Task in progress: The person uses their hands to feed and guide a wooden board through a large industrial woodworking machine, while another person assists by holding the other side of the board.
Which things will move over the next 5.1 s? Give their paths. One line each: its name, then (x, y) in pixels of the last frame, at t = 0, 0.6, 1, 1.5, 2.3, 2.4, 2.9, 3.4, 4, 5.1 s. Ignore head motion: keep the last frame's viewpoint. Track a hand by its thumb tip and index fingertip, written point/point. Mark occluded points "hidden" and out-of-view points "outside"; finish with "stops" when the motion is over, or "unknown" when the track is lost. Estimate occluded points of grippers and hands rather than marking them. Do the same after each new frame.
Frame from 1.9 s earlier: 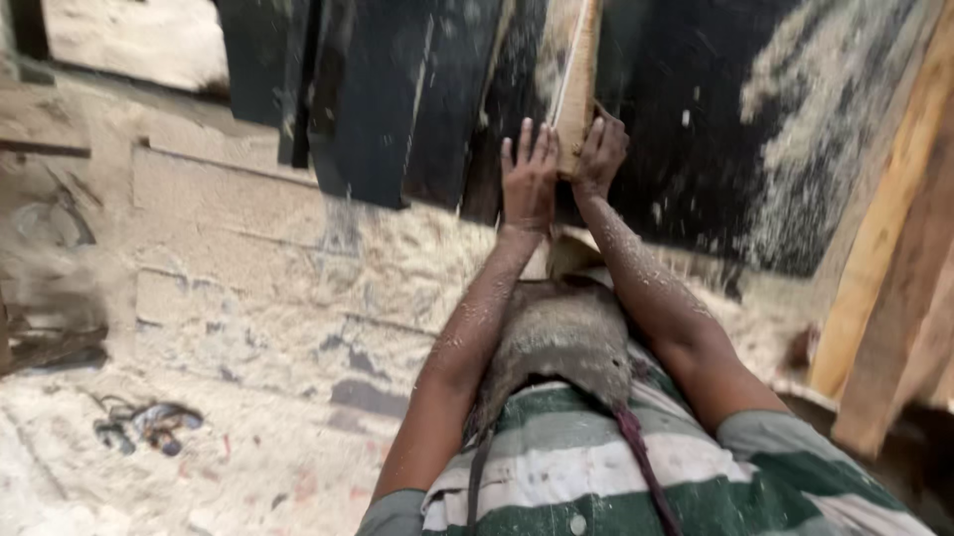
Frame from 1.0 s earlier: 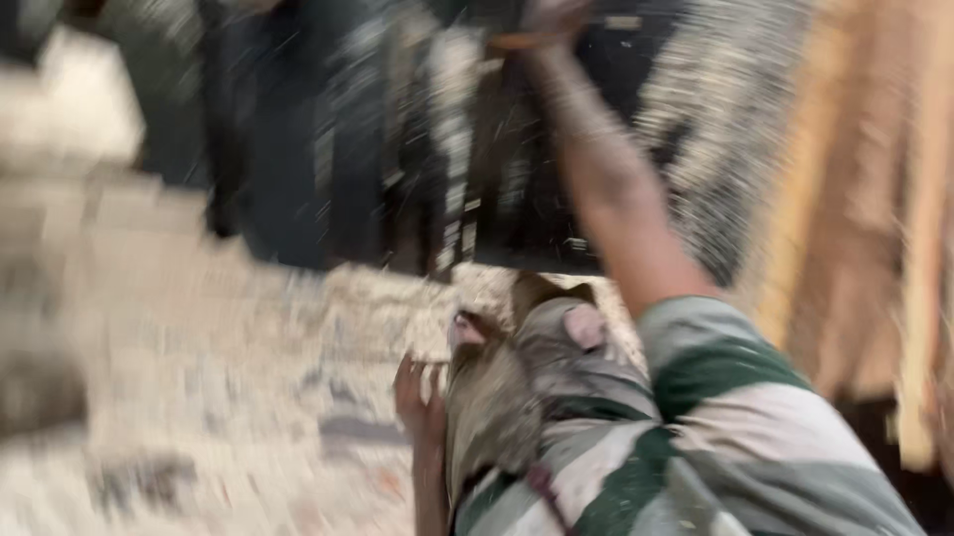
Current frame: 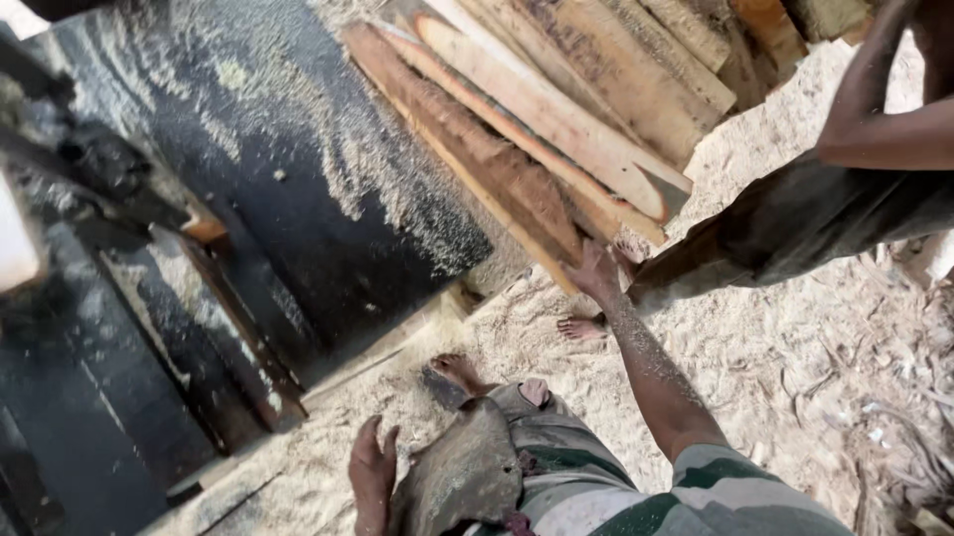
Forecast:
reddish-brown tapered slab with bark edge: (474, 149) (426, 176) (383, 266) (316, 353) (224, 227) (214, 220) (197, 206) (150, 186) hidden (296, 210)
left hand: (394, 429)/(377, 416) (451, 320)/(464, 320) (425, 395)/(429, 405) (442, 487)/(452, 478) (294, 331)/(325, 333) (276, 321)/(305, 332) (256, 320)/(208, 322) (171, 271)/(122, 257) (193, 427)/(123, 433) (350, 426)/(326, 422)
right hand: (564, 258)/(584, 233) (459, 305)/(475, 289) (435, 329)/(437, 312) (374, 395)/(375, 353) (224, 219)/(244, 205) (217, 203)/(238, 189) (241, 299)/(260, 241) (180, 236)/(163, 183) (332, 261)/(309, 239) (323, 202)/(341, 168)

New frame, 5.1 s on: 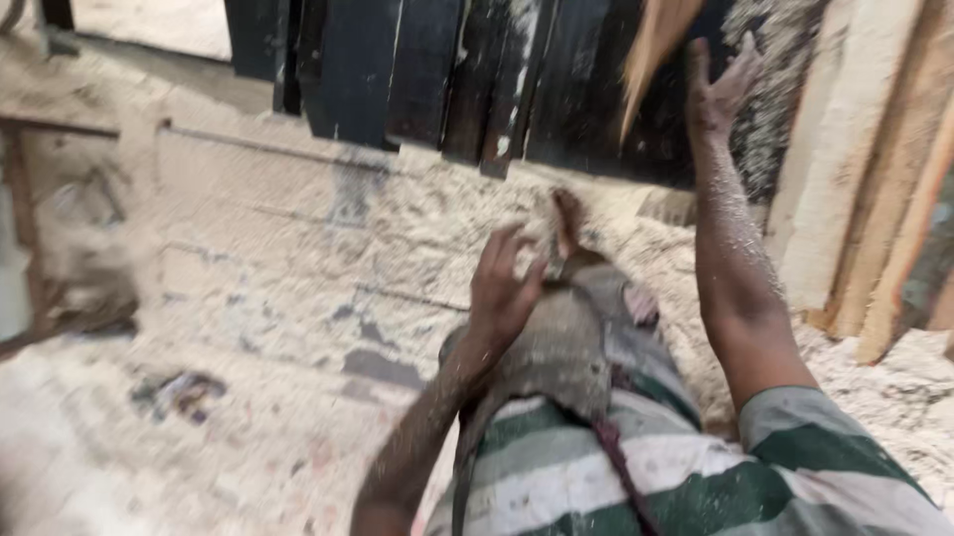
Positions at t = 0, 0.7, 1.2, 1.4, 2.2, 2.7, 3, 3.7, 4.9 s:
reddish-brown tapered slab with bark edge: (659, 37) (549, 151) (547, 75) (554, 28) outside outside outside hidden hidden
pale straight sawn plank: (842, 149) (842, 149) (842, 149) (842, 149) (842, 149) (842, 149) (872, 104) (568, 160) outside
left hand: (551, 260)/(537, 235) (509, 309)/(504, 299) (522, 199)/(517, 221) (544, 136)/(525, 164) (536, 17)/outside (540, 15)/outside (577, 161)/(562, 124) (519, 308)/(501, 289) (518, 34)/outside
right hand: (689, 58)/(737, 46) (539, 221)/(564, 205) (561, 74)/(580, 58) outside outside (748, 139)/(839, 118) (775, 210)/(873, 188) (550, 247)/(576, 223) (557, 6)/outside

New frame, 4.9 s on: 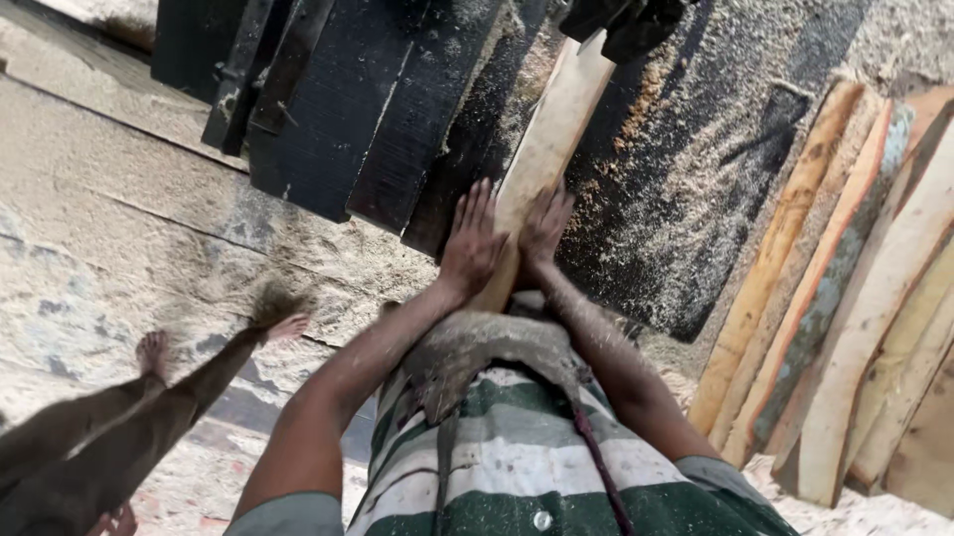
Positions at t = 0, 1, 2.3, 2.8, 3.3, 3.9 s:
pale straight sawn plank: (544, 149) (553, 122) (587, 142) hidden hidden (618, 205)
left hand: (505, 231)/(487, 190) (486, 226)/(495, 194) (371, 442)/(356, 437) (377, 442)/(363, 434) (375, 448)/(361, 439) (402, 378)/(394, 361)
right hand: (538, 193)/(553, 175) (551, 191)/(561, 172) (627, 145)/(621, 137) (662, 127)/(687, 122) (523, 361)/(534, 321) (611, 240)/(657, 223)

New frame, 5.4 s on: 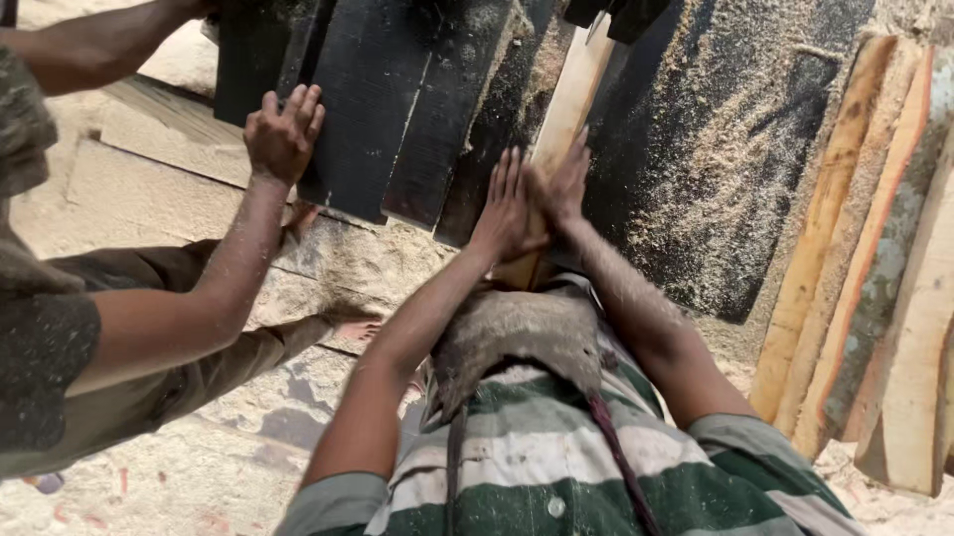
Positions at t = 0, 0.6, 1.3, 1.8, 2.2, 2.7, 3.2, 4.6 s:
pale straight sawn plank: (563, 127) (567, 123) (603, 80) (608, 103) (613, 121) (618, 143) (525, 237) (554, 126)
left hand: (553, 234)/(520, 156) (504, 242)/(518, 214) (548, 148)/(574, 107) (512, 258)/(507, 238) (450, 313)/(439, 303) (482, 346)/(474, 330) (475, 383)/(471, 380) (536, 244)/(521, 184)
right hand: (525, 162)/(587, 126) (559, 221)/(563, 196) (619, 113)/(624, 90) unknown

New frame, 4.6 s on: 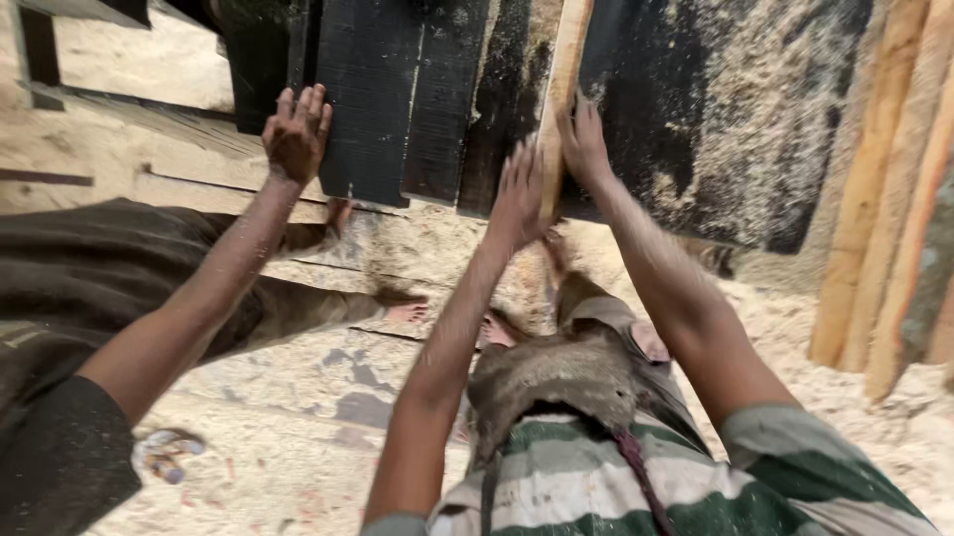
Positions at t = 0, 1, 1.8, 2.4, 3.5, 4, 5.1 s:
pale straight sawn plank: (562, 89) (583, 26) hidden hidden (535, 208) (561, 114) (578, 62)
left hand: (558, 202)/(535, 145) (551, 75)/(558, 42) (492, 207)/(474, 180) (493, 269)/(466, 253) (504, 357)/(511, 349) (551, 275)/(531, 228) (554, 144)/(557, 117)
right hand: (557, 115)/(571, 95) (599, 28)/(591, 24) (657, 161)/(666, 159) (666, 171)/(668, 173) (500, 289)/(527, 269) (532, 190)/(560, 175) (564, 96)/(587, 85)

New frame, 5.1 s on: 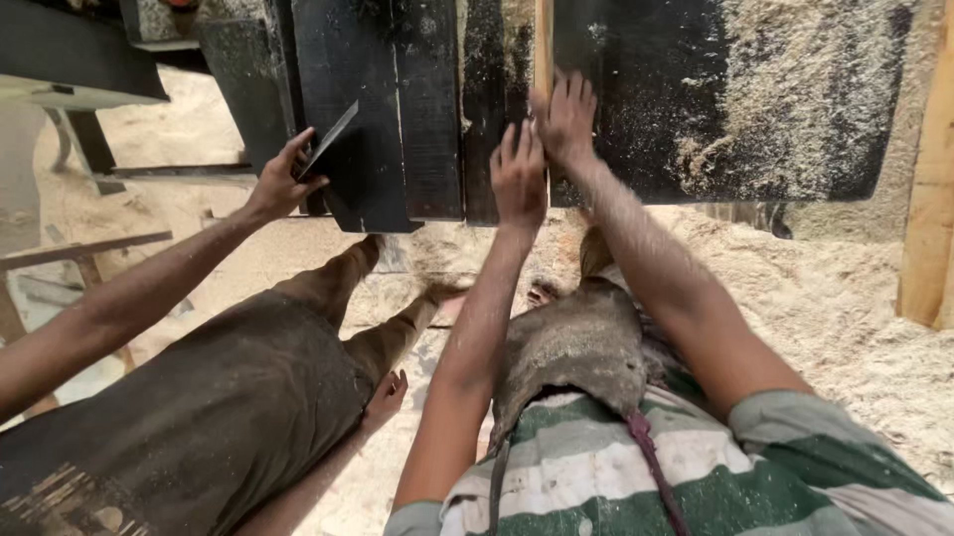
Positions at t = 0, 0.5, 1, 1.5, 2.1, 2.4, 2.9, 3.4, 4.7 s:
pale straight sawn plank: (544, 52) (537, 6) hidden hidden hidden hidden hidden hidden hidden
pale curved plank with bark side: hidden hidden hidden outside outside (935, 109) (708, 194) (571, 192) outside
left hand: (536, 159)/(531, 131) (538, 76)/(527, 36) (521, 257)/(514, 236) (539, 345)/(527, 330) (612, 258)/(608, 240) (747, 252)/(725, 215) (631, 345)/(622, 327) (570, 368)/(566, 343) (646, 99)/(566, 34)
right hand: (536, 99)/(561, 73) (599, 104)/(627, 52) (743, 182)/(823, 173) outside outside (870, 226)/(927, 178) (649, 272)/(701, 231) (546, 304)/(598, 251) (574, 29)/outside

